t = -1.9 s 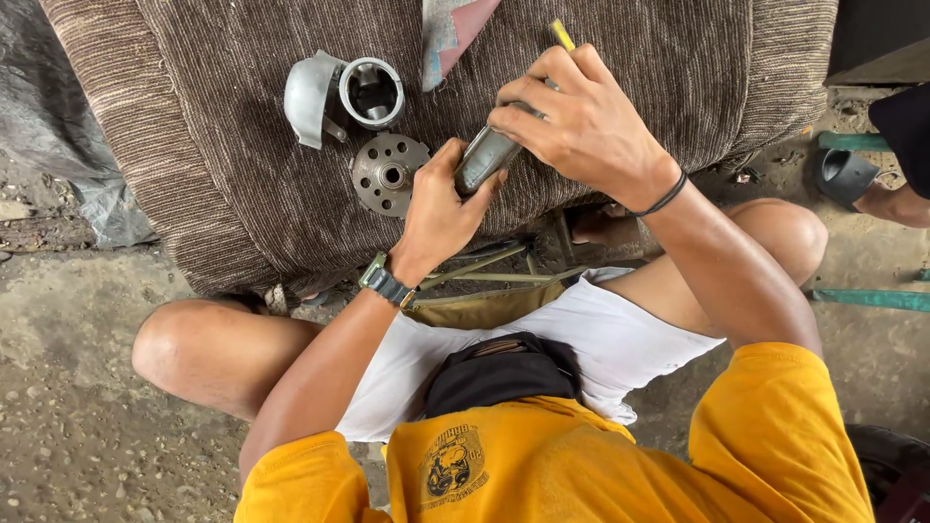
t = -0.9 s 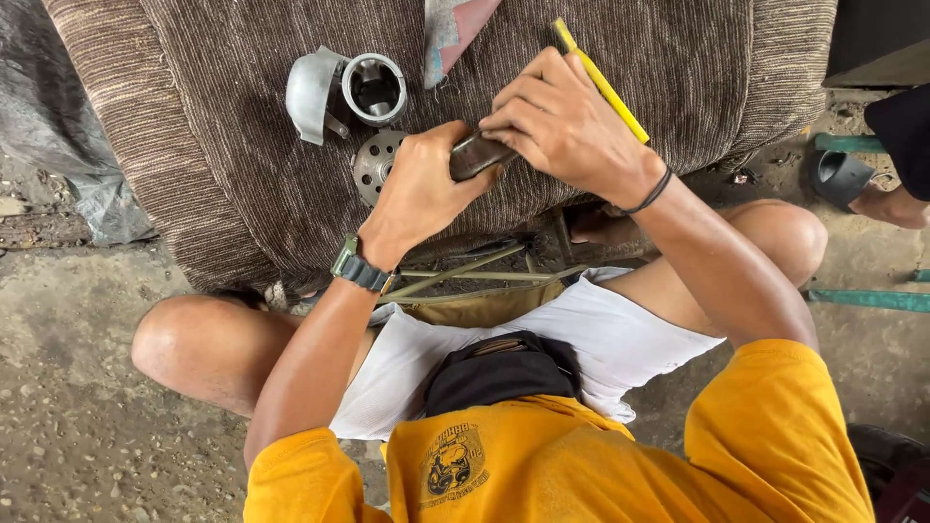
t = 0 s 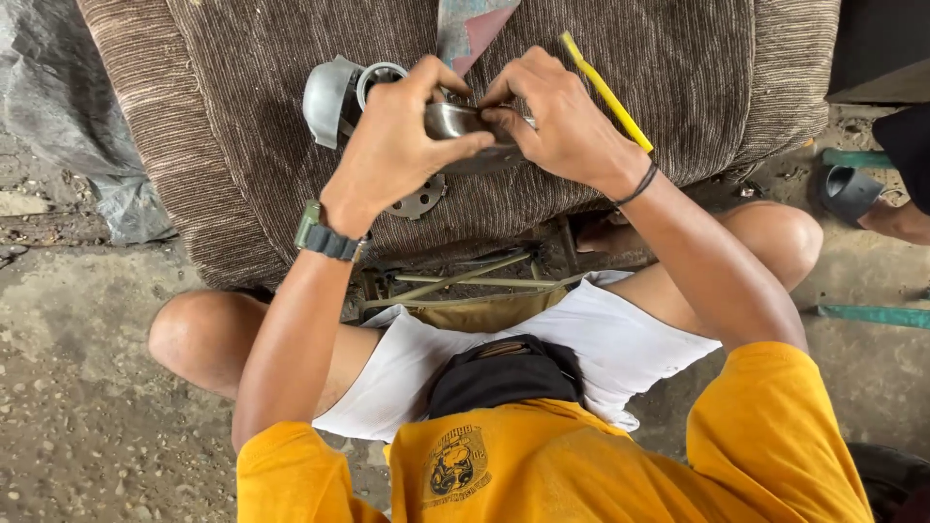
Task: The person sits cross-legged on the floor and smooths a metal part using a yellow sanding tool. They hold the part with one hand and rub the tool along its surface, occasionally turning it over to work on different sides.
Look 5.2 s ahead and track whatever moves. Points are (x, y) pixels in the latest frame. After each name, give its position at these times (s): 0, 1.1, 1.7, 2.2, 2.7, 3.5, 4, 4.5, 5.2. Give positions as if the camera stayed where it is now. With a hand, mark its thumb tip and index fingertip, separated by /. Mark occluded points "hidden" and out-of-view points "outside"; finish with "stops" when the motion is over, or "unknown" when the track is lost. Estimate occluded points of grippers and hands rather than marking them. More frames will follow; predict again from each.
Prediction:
shiny steel muffler box: (465, 128) (497, 89) (451, 94) (447, 92) (436, 91) (450, 108) stops
small dark sandpaper scrap: hidden hidden hidden (477, 89) (478, 97) (483, 122) (484, 137) (487, 131) (485, 139)
left hand: (486, 148)/(460, 95) (376, 53)/(391, 42) (386, 26)/(408, 8) (482, 94)/(396, 29) (473, 91)/(392, 16) (458, 71)/(409, 42) (452, 71)/(409, 52) (452, 72)/(410, 55) (453, 76)/(411, 61)
right hand: (494, 116)/(495, 109) (541, 62)/(541, 59) (498, 74)/(493, 74) (480, 90)/(481, 90) (482, 109)/(486, 95) (489, 128)/(495, 125) (490, 146)/(495, 145) (490, 139)/(496, 137) (491, 148)/(498, 146)

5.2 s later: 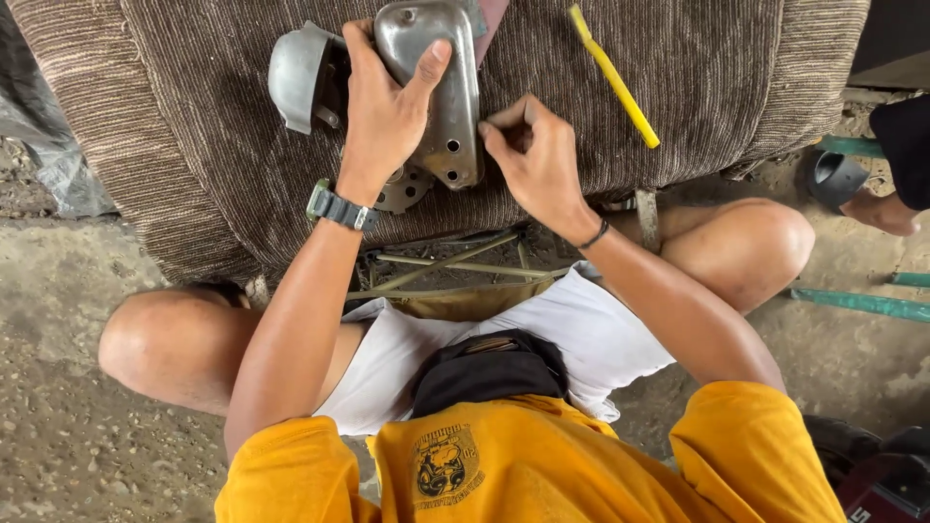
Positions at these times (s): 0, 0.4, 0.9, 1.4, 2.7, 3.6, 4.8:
small dark sandpaper scrap: (481, 123) (482, 118) (484, 117) (478, 105) (481, 134) (480, 119) (474, 88)
left hand: (447, 55)/(397, 31) (447, 53)/(399, 30) (450, 51)/(400, 20) (447, 44)/outside (466, 40)/outside (471, 42)/outside (469, 35)/outside
right hand: (487, 133)/(494, 132) (489, 128)/(497, 126) (490, 128)/(496, 124) (483, 113)/(491, 111) (487, 144)/(489, 144) (485, 126)/(492, 129) (482, 94)/(486, 94)

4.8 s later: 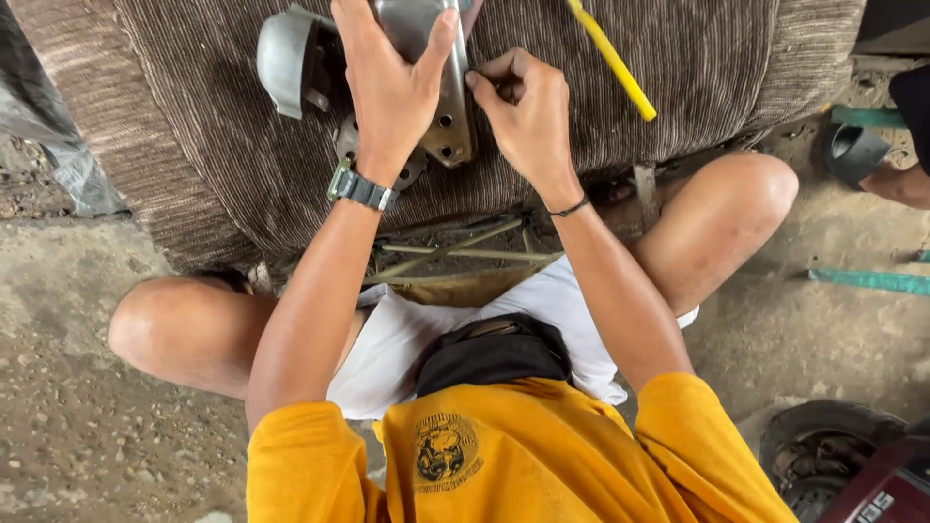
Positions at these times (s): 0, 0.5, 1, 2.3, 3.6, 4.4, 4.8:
small dark sandpaper scrap: (468, 74) (473, 98) (479, 94) (479, 125) (475, 98) (478, 117) (478, 113)
right hand: (475, 80)/(479, 79) (480, 105)/(483, 106) (484, 102)/(484, 97) (484, 134)/(489, 133) (481, 107)/(485, 107) (481, 126)/(487, 127) (484, 123)/(490, 122)

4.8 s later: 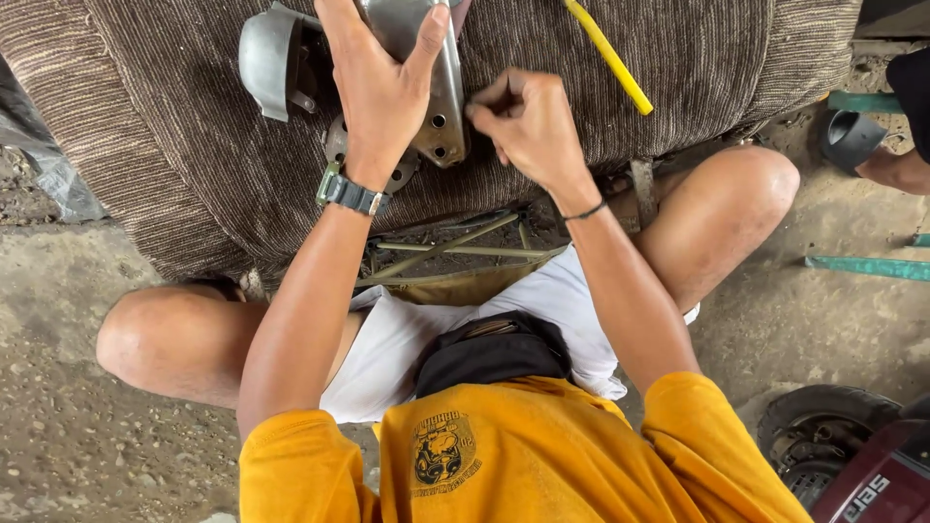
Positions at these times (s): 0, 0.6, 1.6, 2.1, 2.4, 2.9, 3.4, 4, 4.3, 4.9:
small dark sandpaper scrap: (468, 106) (461, 71) (465, 104) (465, 70) (465, 77) (462, 80) (466, 111) (470, 111) (469, 97) (467, 113)
right hand: (474, 116)/(480, 115) (464, 78)/(474, 81) (472, 113)/(478, 114) (468, 78)/(478, 81) (470, 88)/(474, 86) (467, 89)/(471, 88) (469, 121)/(476, 122) (480, 120)/(479, 114) (475, 106)/(478, 99) (473, 122)/(479, 121)

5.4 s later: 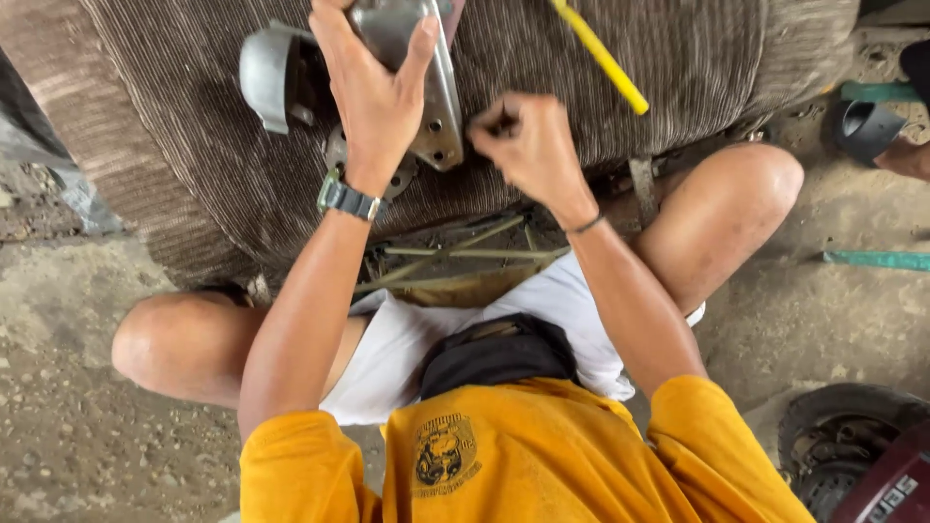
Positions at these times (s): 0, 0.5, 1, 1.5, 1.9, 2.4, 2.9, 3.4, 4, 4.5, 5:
shiny steel muffler box: (429, 80) (432, 82) (429, 76) (429, 76) (433, 75) (369, 34) (426, 64) (470, 39) outside outside outside
small dark sandpaper scrap: (471, 129) (463, 98) (466, 116) (457, 78) (468, 103) (478, 85) outside outside hidden hidden hidden
left hand: (437, 29)/outside (438, 30)/outside (438, 22)/outside (435, 23)/outside (439, 22)/outside outside (331, 33)/outside (495, 88)/(453, 99) (500, 87)/(463, 61) (479, 102)/(466, 27) (494, 111)/(466, 57)
right hand: (476, 140)/(476, 131) (468, 107)/(474, 104) (471, 127)/(477, 126) (462, 86)/(470, 86) (474, 114)/(476, 106) (479, 94)/(487, 89) outside outside outside (442, 25)/outside (461, 0)/outside

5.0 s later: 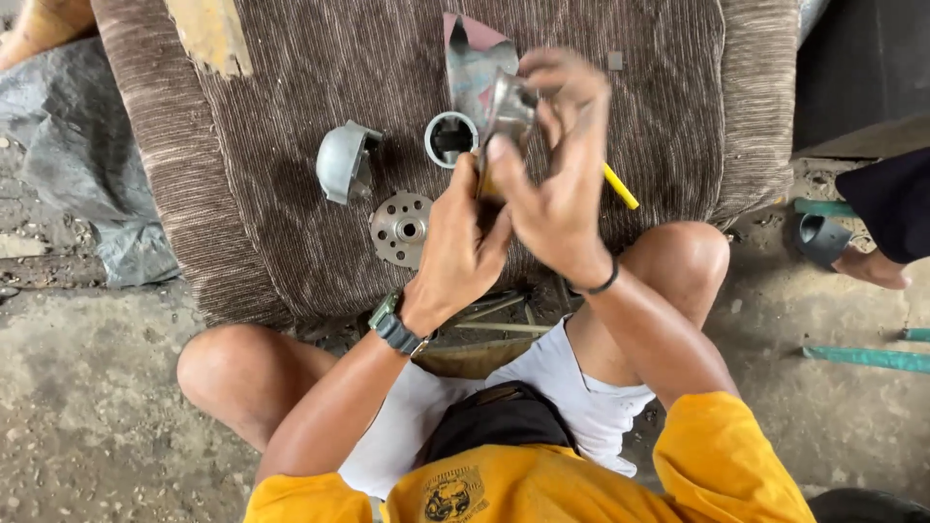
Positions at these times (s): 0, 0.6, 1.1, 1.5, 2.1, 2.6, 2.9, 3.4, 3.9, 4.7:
shiny steel muffler box: (504, 128) (524, 133) (522, 140) (516, 157) stops
left hand: (509, 211)/(491, 172) (531, 204)/(508, 171) (535, 204)/(504, 131) (528, 224)/(512, 157) (529, 229)/(518, 165) (527, 228)/(510, 182) (528, 227)/(510, 178) (518, 230)/(508, 178) (524, 230)/(513, 165) (520, 230)/(513, 167)
right hand: (495, 138)/(535, 75) (529, 114)/(572, 36) (524, 113)/(555, 42) (523, 129)/(548, 71) (522, 158)/(572, 72) (519, 149)/(559, 72) (521, 147)/(562, 68) (517, 188)/(543, 91) (524, 154)/(538, 83) (522, 184)/(549, 92)

